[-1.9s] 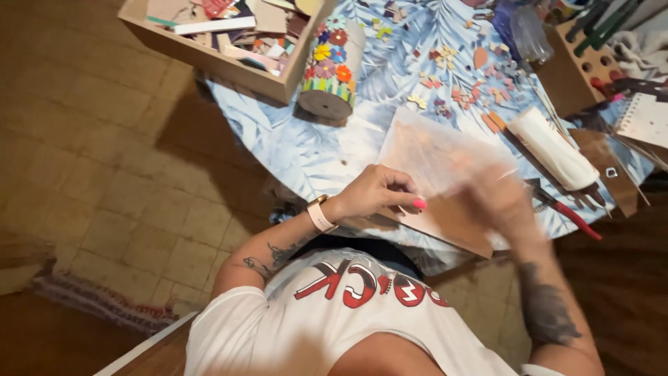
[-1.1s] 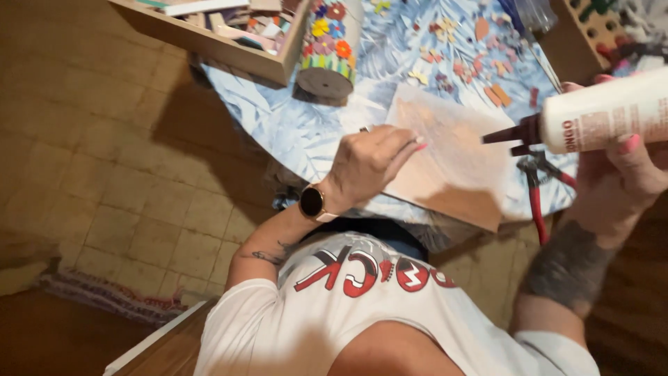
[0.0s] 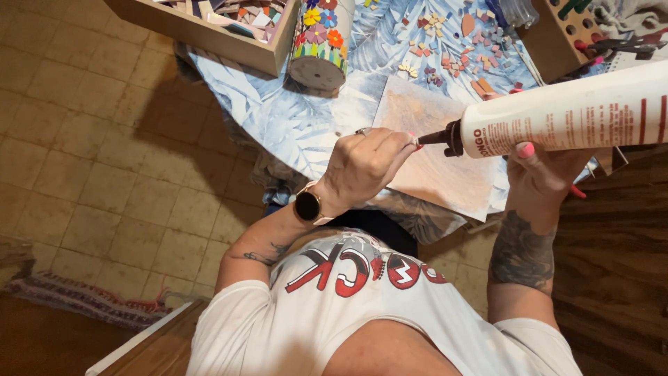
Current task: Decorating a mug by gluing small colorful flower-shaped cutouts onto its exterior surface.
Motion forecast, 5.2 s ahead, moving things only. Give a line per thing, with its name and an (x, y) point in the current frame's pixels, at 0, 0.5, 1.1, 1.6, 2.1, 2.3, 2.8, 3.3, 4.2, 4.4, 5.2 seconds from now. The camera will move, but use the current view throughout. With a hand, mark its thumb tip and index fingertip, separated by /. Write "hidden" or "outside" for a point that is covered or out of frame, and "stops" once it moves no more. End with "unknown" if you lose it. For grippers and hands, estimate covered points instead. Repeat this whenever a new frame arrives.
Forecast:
white glue bottle with dark nozzle: (566, 116) (566, 119) (562, 78) (530, 124) stops
tiny cream mosaic petal piece: (415, 141) (417, 142) hidden hidden (375, 80) (371, 79) (371, 84) outside outside outside outside
left hand: (416, 144)/(408, 139) (419, 148)/(410, 144) (407, 146)/(414, 144) (375, 104)/(393, 97) (372, 89)/(380, 74) (367, 92)/(377, 72) (370, 94)/(379, 75) (321, 94)/(331, 77) (301, 77)/(314, 66) stops
right hand: (526, 143)/(607, 99) (525, 148)/(604, 99) (553, 120)/(595, 96) (464, 96)/(475, 85) (393, 78)/(388, 74) (388, 82)/(380, 76) (374, 83)/(375, 78) outside outside outside outside

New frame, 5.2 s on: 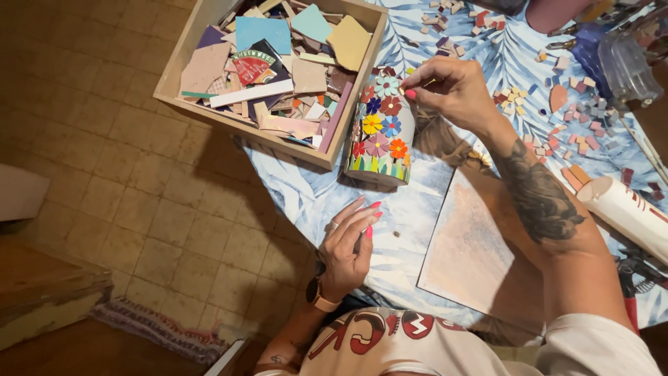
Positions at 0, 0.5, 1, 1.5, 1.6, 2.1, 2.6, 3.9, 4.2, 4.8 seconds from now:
mug with colorful mosaic flowers: (382, 127) (382, 127) (382, 127) (382, 127) (384, 123) (417, 214) (415, 260) (406, 268) stops
tiny cream mosaic petal piece: (402, 88) (399, 88) (401, 93) hidden hidden hidden (424, 271) (420, 290) (420, 290) (420, 296)
left hand: (366, 227)/(379, 215) (365, 228)/(379, 216) (364, 230)/(378, 216) (362, 233)/(372, 221) (359, 235)/(368, 222) (344, 270)/(350, 234) (408, 267)/(407, 260) (408, 293)/(409, 268) (409, 295)/(410, 271) (410, 298)/(411, 275)
right hand: (408, 91)/(406, 85) (400, 92)/(402, 84) (410, 89)/(403, 92) (394, 73)/(393, 103) (400, 75)/(391, 99) (424, 166)/(426, 196) (425, 233)/(433, 261) (431, 304)/(433, 299) (430, 304)/(435, 299) (436, 303)/(435, 297)

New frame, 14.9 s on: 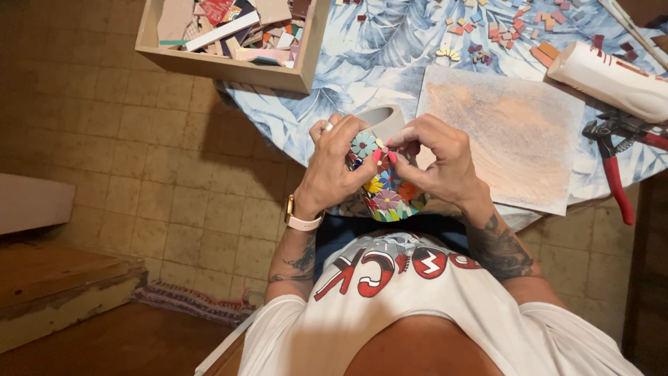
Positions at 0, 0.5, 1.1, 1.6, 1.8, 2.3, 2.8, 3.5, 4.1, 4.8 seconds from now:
right hand: (391, 151)/(393, 144) (390, 153)/(391, 146) (398, 153)/(395, 149) (389, 135)/(392, 130) (387, 134)/(390, 129) (386, 134)/(386, 131) (385, 132)/(384, 126) (385, 130)/(382, 131) (389, 144)/(390, 123) (385, 152)/(390, 149)

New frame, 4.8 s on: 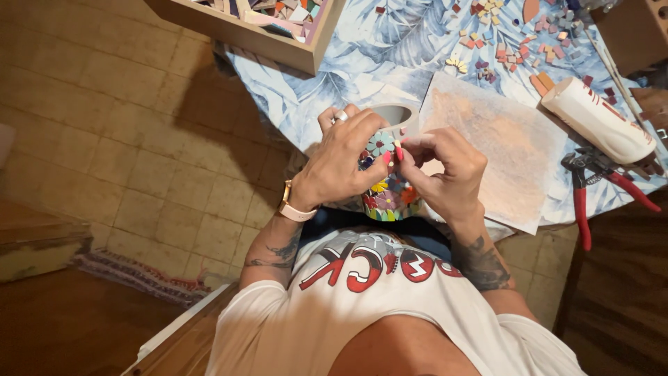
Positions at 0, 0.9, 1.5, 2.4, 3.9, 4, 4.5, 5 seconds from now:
left hand: (384, 163)/(389, 133) (382, 150)/(387, 138) (384, 147)/(387, 141) (387, 144)/(387, 138) (388, 147)/(387, 140) (387, 146)/(386, 139) stops
right hand: (399, 146)/(406, 144) (400, 139)/(403, 136) (401, 139)/(401, 135) (404, 133)/(409, 130) (403, 141)/(407, 139) (406, 148)/(411, 137) (385, 187)/(390, 143) (385, 184)/(390, 138)

